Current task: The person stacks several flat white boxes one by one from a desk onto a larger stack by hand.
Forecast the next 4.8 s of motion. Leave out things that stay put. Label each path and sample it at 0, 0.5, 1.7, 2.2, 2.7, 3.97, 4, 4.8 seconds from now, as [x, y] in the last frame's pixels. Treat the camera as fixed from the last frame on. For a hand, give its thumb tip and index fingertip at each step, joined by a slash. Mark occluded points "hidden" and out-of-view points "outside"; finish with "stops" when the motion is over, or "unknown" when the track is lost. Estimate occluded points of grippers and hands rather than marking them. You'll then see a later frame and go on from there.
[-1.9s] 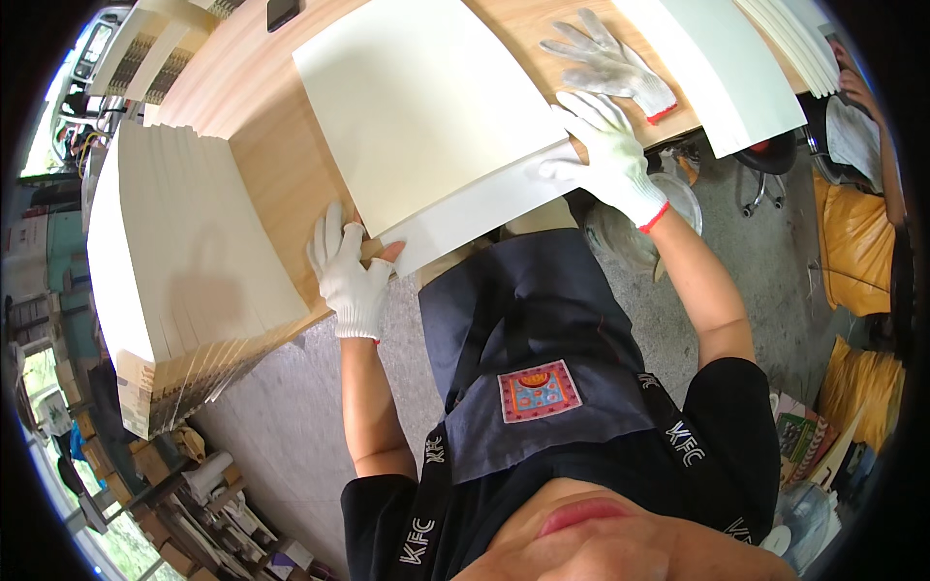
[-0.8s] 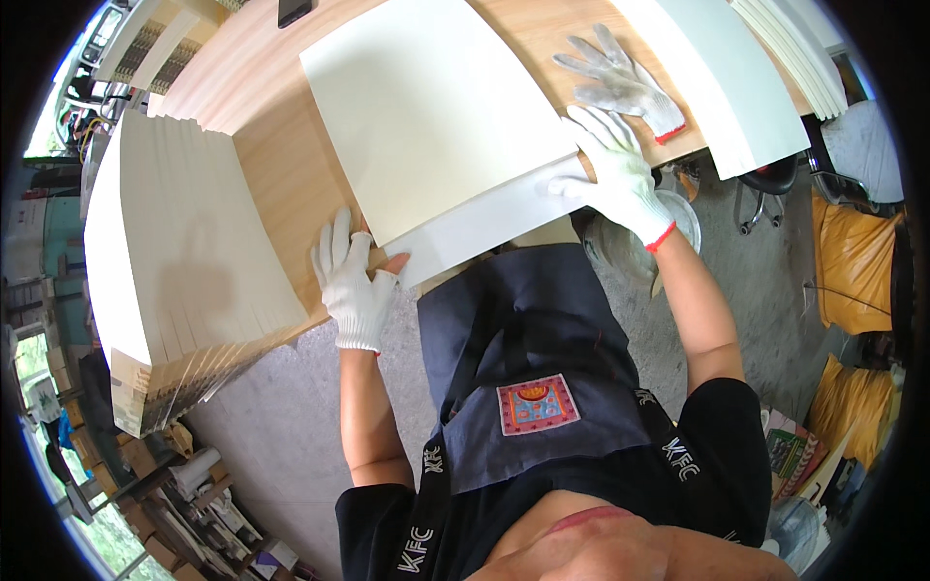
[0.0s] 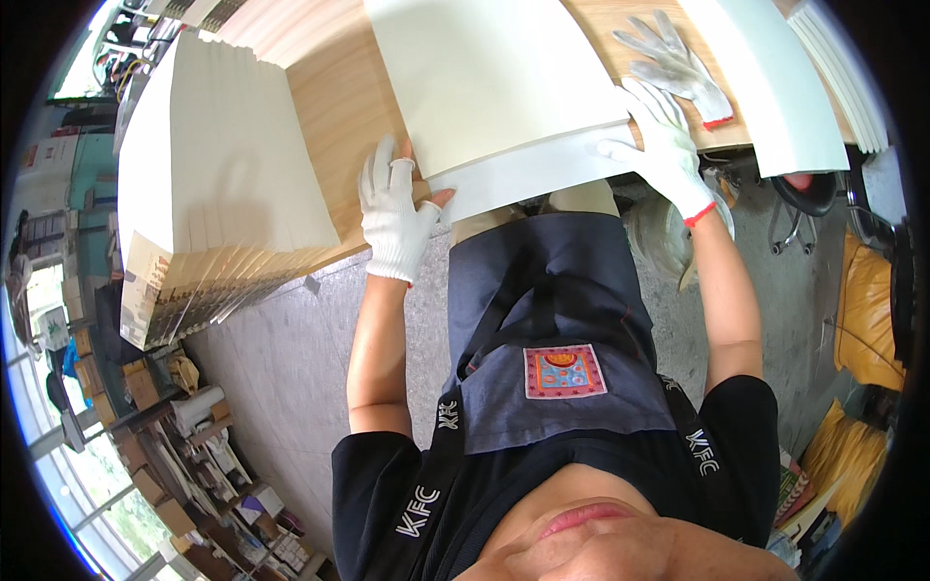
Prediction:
flat white box with printed flap: [491, 73] [494, 69] [497, 50] [506, 43] [528, 54] [501, 47] [500, 49] [483, 20]
spare work glove with red cuff: [679, 70] [679, 70] [679, 70] [664, 58] [460, 165] [699, 72] stops
left hand: [448, 194]/[419, 157] [481, 201]/[476, 147] [444, 142]/[436, 122] [452, 122]/[533, 107] [543, 118]/[552, 97] [490, 170]/[500, 150] [464, 169]/[469, 159] [412, 82]/[420, 79]
right hand: [605, 142]/[624, 88] [606, 123]/[599, 90] [558, 103]/[570, 90] [675, 66]/[675, 50] [486, 179]/[483, 159] [610, 119]/[590, 94] [612, 119]/[591, 96] [576, 21]/[553, 24]

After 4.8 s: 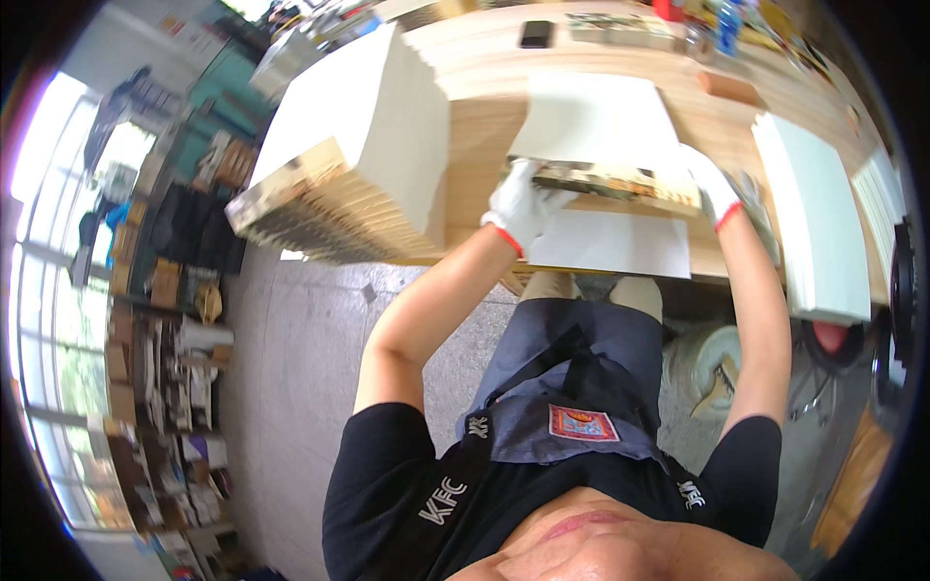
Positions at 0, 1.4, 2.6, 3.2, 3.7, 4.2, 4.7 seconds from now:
flat white box with printed flap: [599, 131] [289, 129] [346, 99] stops
flat white box with printed flap: [818, 211] [818, 211] [818, 211] [821, 197] [662, 162] [596, 168] [595, 167]
left hand: [536, 160]/[541, 159] [243, 217]/[237, 202] [795, 210]/[787, 241] [800, 202]/[799, 204] [568, 131]/[581, 126] [513, 204]/[490, 173] [527, 258]/[509, 233]
right hand: [665, 151]/[649, 149] [369, 97]/[388, 101] [692, 333]/[683, 330] [800, 307]/[804, 290] [741, 203]/[730, 197] [669, 210]/[688, 193] [656, 255]/[684, 211]

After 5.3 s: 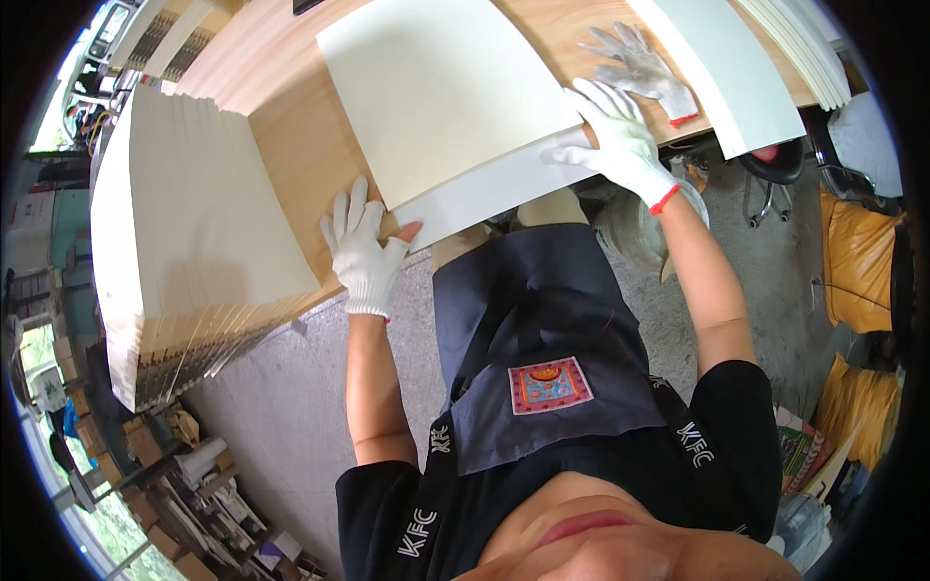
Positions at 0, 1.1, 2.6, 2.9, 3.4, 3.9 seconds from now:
left hand: [413, 227]/[381, 206] [410, 233]/[377, 206] [453, 233]/[433, 178] [445, 220]/[435, 176] [411, 168]/[401, 164] [411, 177]/[396, 150]
right hand: [556, 153]/[573, 89] [555, 156]/[568, 95] [556, 152]/[570, 90] [561, 124]/[553, 87] [524, 115]/[530, 104] [515, 126]/[522, 111]

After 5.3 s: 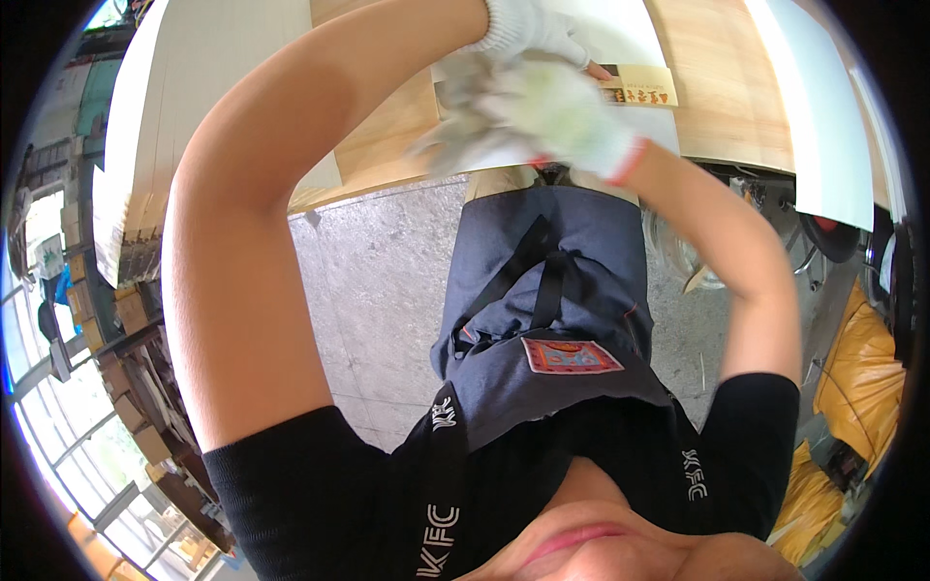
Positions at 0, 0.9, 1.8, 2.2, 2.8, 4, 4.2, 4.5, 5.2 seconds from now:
flat white box with printed flap: [596, 32] [543, 16] [542, 5] outside [215, 37] [127, 76] stops
spare work glove with red cuff: [477, 123] [693, 91] [748, 81] stops
left hand: [588, 78]/[585, 59] [493, 71]/[582, 70] [463, 105]/[474, 97] [433, 57]/[446, 53] [120, 275]/[99, 224] [249, 190]/[202, 116] [728, 122]/[733, 113] [787, 136]/[789, 156] [815, 66]/[820, 76]
right hand: [510, 120]/[494, 105] [716, 103]/[708, 80] [684, 82]/[657, 57] outside unknown

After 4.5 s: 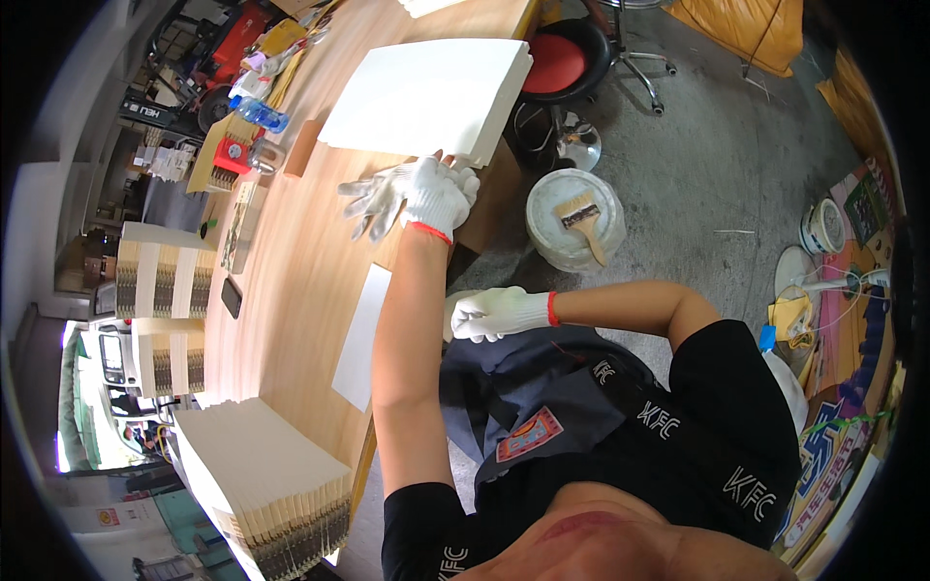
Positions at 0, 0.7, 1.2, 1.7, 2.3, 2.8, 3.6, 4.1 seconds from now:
flat white box with printed flap: [424, 96] [396, 79] [317, 299] [322, 316] [332, 324] stops
left hand: [433, 154]/[450, 154] [361, 124]/[377, 111] [294, 366]/[302, 355] [366, 389]/[335, 392] [381, 397]/[349, 397] stops
right hand: [460, 333]/[465, 332] [480, 77]/[468, 77] [366, 229]/[361, 221] [395, 272]/[382, 229] [419, 287]/[387, 250] stops

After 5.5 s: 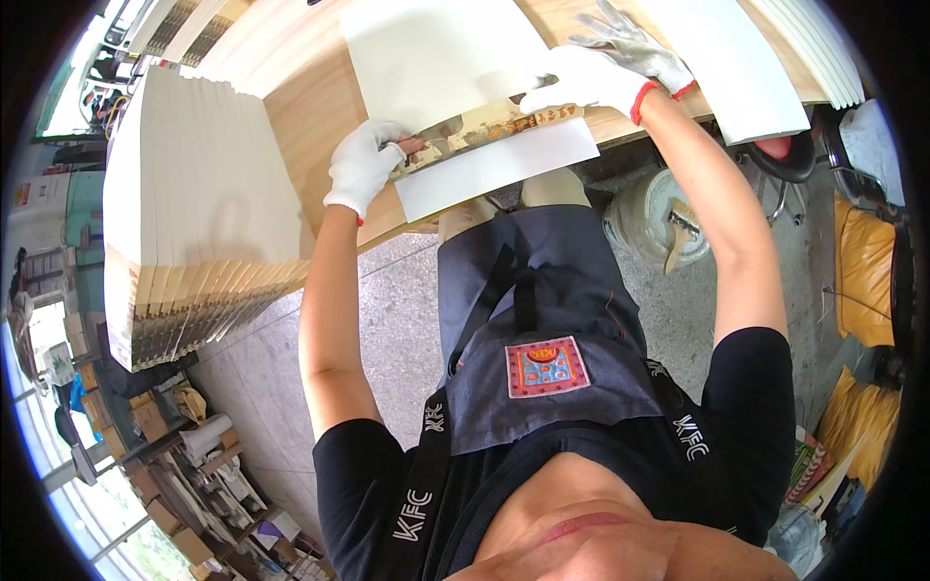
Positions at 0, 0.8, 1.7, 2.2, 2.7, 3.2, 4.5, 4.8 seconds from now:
flat white box with printed flap: [450, 70] [452, 57] [480, 66] [496, 59] [454, 54] [457, 69] [139, 216] [126, 207]
spare work glove with red cuff: [639, 48] [639, 48] [492, 142] [426, 162] [593, 89] [647, 52] stops
left hand: [409, 143]/[405, 144] [411, 143]/[472, 104] [504, 110]/[497, 96] [485, 130]/[494, 109] [473, 123]/[484, 112] [410, 180]/[428, 168] [109, 359]/[96, 325] [117, 327]/[127, 320]
right hand: [523, 107]/[542, 93] [519, 102]/[524, 84] [531, 138]/[520, 127] [474, 164]/[463, 156] [618, 99]/[608, 84] [573, 109]/[550, 85] outside [145, 114]/[169, 99]

